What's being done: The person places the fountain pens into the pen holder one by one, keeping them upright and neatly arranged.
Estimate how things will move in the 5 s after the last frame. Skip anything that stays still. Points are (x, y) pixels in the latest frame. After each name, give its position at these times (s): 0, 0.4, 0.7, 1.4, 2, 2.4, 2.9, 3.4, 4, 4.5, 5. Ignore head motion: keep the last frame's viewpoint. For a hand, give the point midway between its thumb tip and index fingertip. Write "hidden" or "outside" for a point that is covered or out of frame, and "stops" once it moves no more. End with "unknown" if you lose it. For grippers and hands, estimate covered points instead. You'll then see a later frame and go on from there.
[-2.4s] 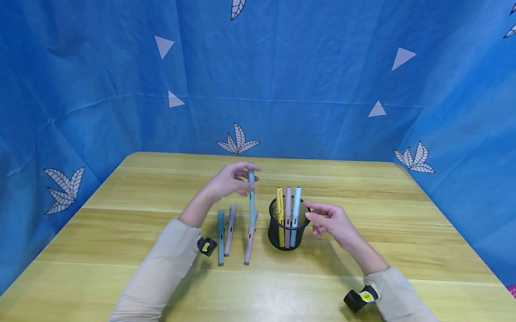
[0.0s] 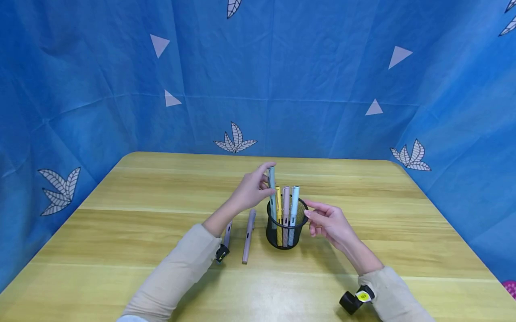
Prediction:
gray-green fountain pen: (273, 199) (274, 203) (275, 203) (277, 210) (277, 216) stops
left hand: (278, 177) (279, 181) (280, 181) (282, 186) (282, 188) (277, 186) (268, 187) (260, 189) (248, 193) (238, 197) (227, 206)

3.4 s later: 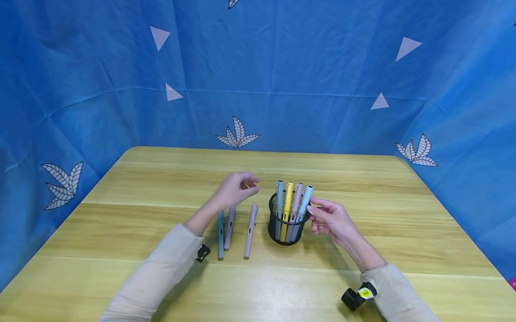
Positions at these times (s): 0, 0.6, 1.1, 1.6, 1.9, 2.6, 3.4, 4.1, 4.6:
teal fountain pen: (221, 233) (221, 233) (221, 233) (221, 233) (221, 233) (221, 233) (219, 233) (219, 226) (226, 211)
left hand: (262, 185) (250, 189) (240, 193) (228, 202) (226, 207) (224, 208) (227, 213) (227, 207) (233, 191)

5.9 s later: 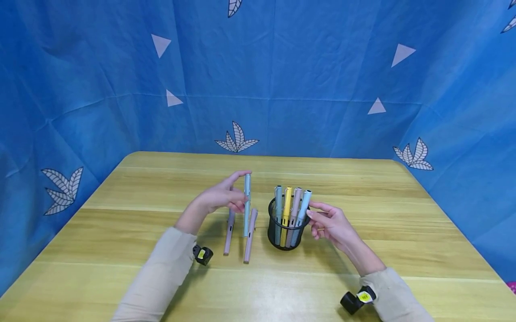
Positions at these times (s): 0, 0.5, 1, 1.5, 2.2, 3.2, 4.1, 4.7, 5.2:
teal fountain pen: (248, 205) (255, 205) (260, 202) (264, 194) (269, 189) (273, 202) (276, 207) (280, 214) (282, 216)
left hand: (250, 186) (258, 183) (264, 178) (263, 170) (267, 163) (277, 180) (279, 187) (282, 189) (283, 192)

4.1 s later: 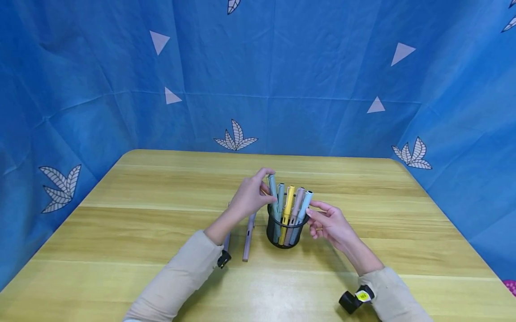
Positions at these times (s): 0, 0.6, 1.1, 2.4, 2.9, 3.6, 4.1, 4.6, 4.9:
teal fountain pen: (275, 206) (279, 212) stops
lilac fountain pen: (227, 236) (227, 236) (227, 236) (227, 236) (227, 236) (227, 236) (233, 226) stops
left hand: (278, 186) (281, 188) (282, 191) (246, 193) (239, 199) (236, 209) stops

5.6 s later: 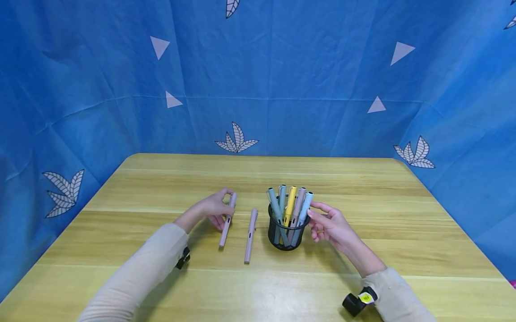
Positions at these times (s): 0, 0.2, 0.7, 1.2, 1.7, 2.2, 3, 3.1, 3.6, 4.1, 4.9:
lilac fountain pen: (228, 221) (229, 220) (231, 215) (234, 208) (237, 205) (240, 203) (251, 194) (252, 193) (259, 187) (269, 189) (274, 205)
left hand: (236, 205) (236, 203) (239, 197) (242, 188) (246, 183) (248, 181) (254, 170) (255, 169) (259, 165) (267, 167) (276, 180)

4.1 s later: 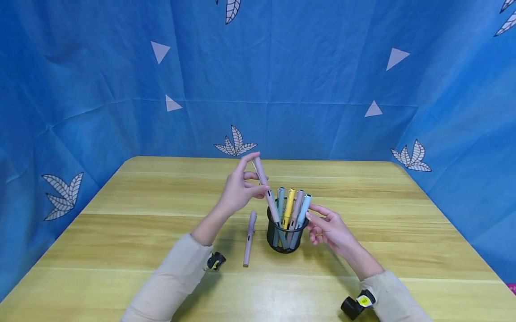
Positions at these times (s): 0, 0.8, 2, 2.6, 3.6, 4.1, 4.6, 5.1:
lilac fountain pen: (268, 191) (273, 207) (284, 221) stops
left hand: (266, 169) (275, 182) (278, 197) (271, 193) (262, 202) (258, 210) (255, 216) (254, 218)

